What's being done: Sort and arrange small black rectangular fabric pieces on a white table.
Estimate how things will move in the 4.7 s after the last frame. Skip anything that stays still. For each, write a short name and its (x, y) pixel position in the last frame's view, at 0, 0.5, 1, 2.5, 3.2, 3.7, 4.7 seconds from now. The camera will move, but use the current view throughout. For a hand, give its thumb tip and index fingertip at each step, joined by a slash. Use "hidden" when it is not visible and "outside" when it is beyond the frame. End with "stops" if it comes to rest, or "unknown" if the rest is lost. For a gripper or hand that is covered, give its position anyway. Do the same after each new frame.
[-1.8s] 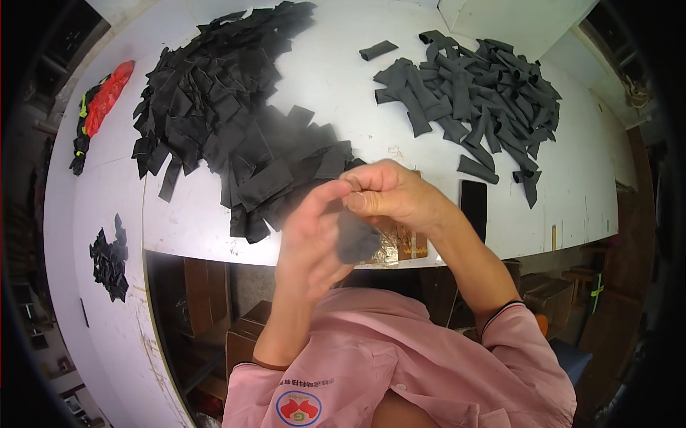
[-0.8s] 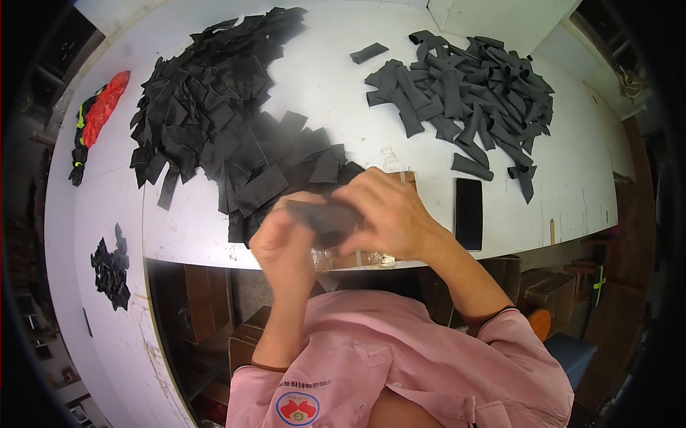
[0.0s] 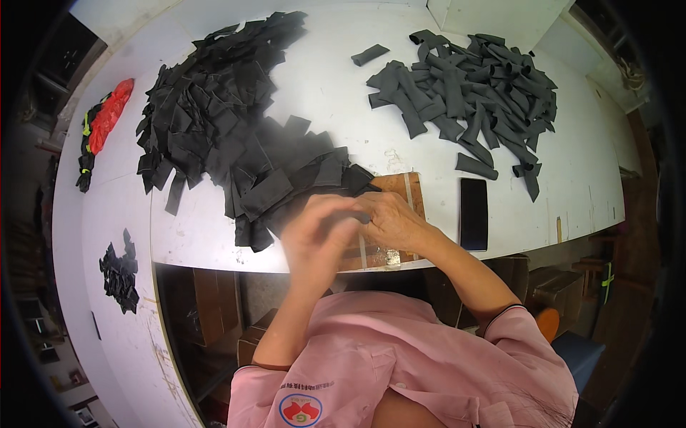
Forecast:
black fabric piece: (345, 218) (329, 219) hidden hidden hidden hidden hidden
black fabric piece: hidden hidden hidden (360, 248) (351, 235) (342, 237) (345, 255)
left hand: (353, 221)/(349, 203) (297, 220)/(304, 214) (338, 239)/(327, 225) (345, 255)/(343, 253) (343, 256)/(343, 249) (336, 250)/(329, 240) (335, 274)/(331, 251)
right hand: (345, 223)/(358, 216) (336, 237)/(357, 228) (396, 148)/(382, 167) (370, 252)/(369, 244) (358, 261)/(359, 251) (355, 249)/(354, 236) (350, 255)/(353, 264)

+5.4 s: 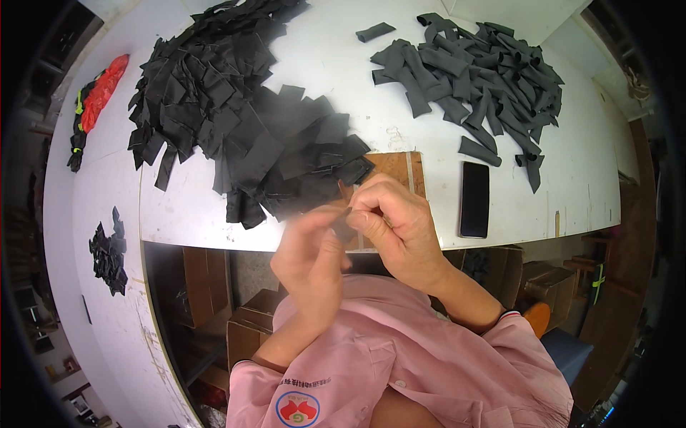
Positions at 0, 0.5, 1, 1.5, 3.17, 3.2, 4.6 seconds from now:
black fabric piece: (343, 224) (322, 201) (321, 186) (344, 204) (346, 187) (348, 187) (329, 189)
left hand: (336, 222)/(329, 213) (302, 196)/(328, 159) (306, 185)/(320, 157) (335, 205)/(333, 184) (367, 192)/(358, 188) (368, 196)/(358, 191) (304, 189)/(308, 176)
right hand: (354, 216)/(364, 211) (342, 169)/(347, 190) (332, 177)/(342, 192) (337, 185)/(346, 196) (357, 202)/(360, 201) (357, 203)/(360, 202) (343, 205)/(360, 200)

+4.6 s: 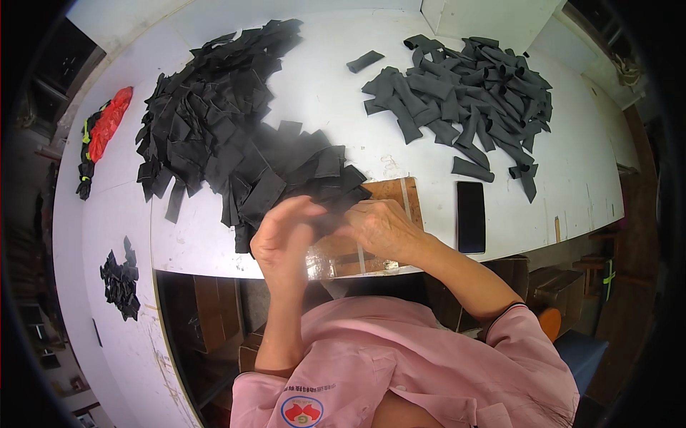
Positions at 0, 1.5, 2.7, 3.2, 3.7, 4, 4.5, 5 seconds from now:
black fabric piece: hidden hidden hidden hidden hidden hidden (334, 291) (348, 273)
black fabric piece: hidden hidden hidden hidden hidden hidden (351, 254) (380, 239)
left hand: (303, 223)/(305, 212) (336, 192)/(327, 172) (290, 231)/(277, 226) (289, 234)/(288, 239) (292, 239)/(290, 244) (279, 242)/(280, 247) (319, 287)/(319, 292) (340, 282)/(337, 270)
right hand: (341, 234)/(357, 228) (389, 204)/(394, 204) (390, 202)/(394, 202) (391, 202)/(394, 203) (348, 247)/(349, 260) (347, 249)/(348, 259) (337, 273)/(329, 267) (357, 254)/(355, 252)

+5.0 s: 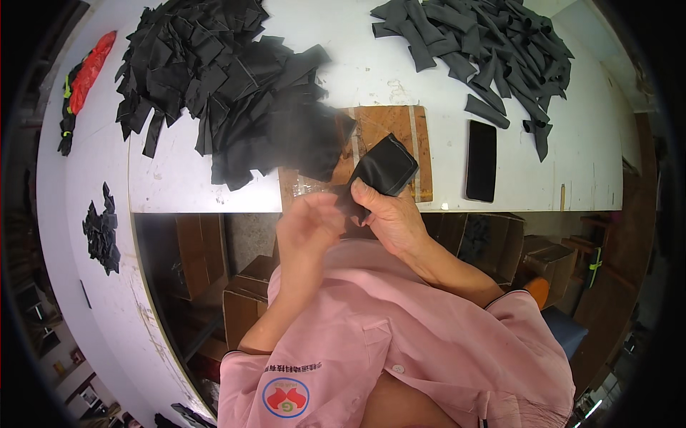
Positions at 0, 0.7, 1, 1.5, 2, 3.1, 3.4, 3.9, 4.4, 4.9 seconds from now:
black fabric piece: (345, 203) (329, 181) (323, 181) (329, 190) (337, 228) (324, 275) (338, 143) (337, 145) (306, 138) (346, 135)
left hand: (335, 213)/(333, 199) (318, 194)/(317, 192) (329, 198)/(326, 196) (322, 198)/(319, 182) (326, 232)/(330, 196) (306, 201)/(293, 190) (312, 137)/(328, 113) (323, 143)/(321, 122) (307, 144)/(305, 134) (362, 135)/(356, 128)
right hand: (358, 180)/(354, 180) (368, 188)/(379, 178) (345, 197)/(344, 188) (340, 193)/(341, 197) (342, 195)/(349, 211) (338, 178)/(354, 180) (349, 116)/(354, 138) (336, 129)/(345, 145) (335, 159)/(354, 137) (342, 154)/(355, 149)

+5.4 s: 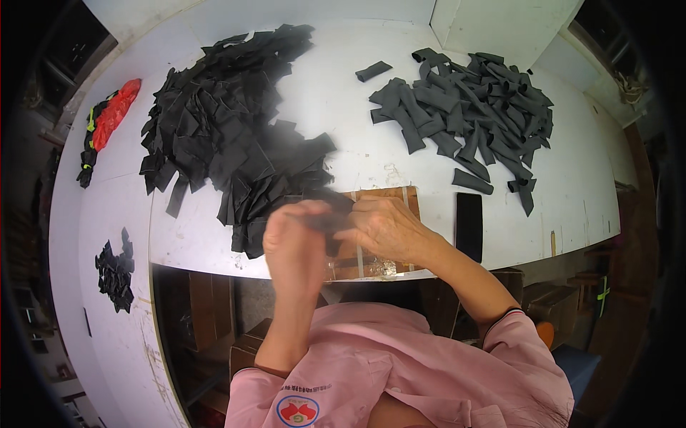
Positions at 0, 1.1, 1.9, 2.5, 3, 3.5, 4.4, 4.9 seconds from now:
black fabric piece: hidden hidden (316, 257) (311, 249) (294, 245) (262, 255) (295, 254) (305, 258)
left hand: (298, 225)/(304, 214) (321, 232)/(314, 230) (304, 252)/(302, 248) (304, 260)/(305, 260) (290, 260)/(290, 255) (256, 270)/(255, 269) (291, 266)/(289, 266) (298, 271)/(292, 267)
right hand: (339, 238)/(360, 230) (382, 229)/(375, 250) (321, 256)/(320, 267) (321, 242)/(323, 252) (305, 235)/(304, 252) (320, 213)/(306, 242) (311, 261)/(320, 271) (318, 270)/(316, 264)

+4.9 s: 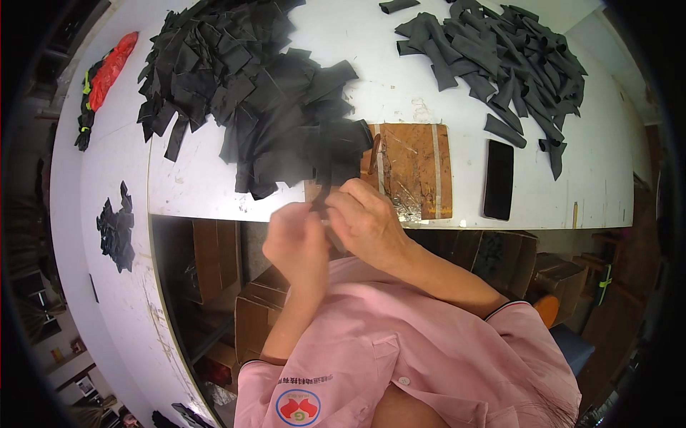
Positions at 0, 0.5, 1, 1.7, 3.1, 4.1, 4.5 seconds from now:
black fabric piece: (320, 196) (319, 196) (359, 276) (350, 210) (364, 144) (366, 146) (346, 145)
left hand: (311, 211)/(305, 207) (307, 217)/(304, 196) (352, 292)/(361, 238) (359, 213)/(331, 188) (337, 148)/(350, 116) (358, 154)/(347, 127) (344, 159)/(343, 151)
right hand: (335, 211)/(334, 203) (336, 222)/(332, 222) (361, 256)/(364, 258) (368, 209)/(371, 203) (379, 123)/(380, 146) (374, 140)/(375, 153) (364, 172)/(384, 153)

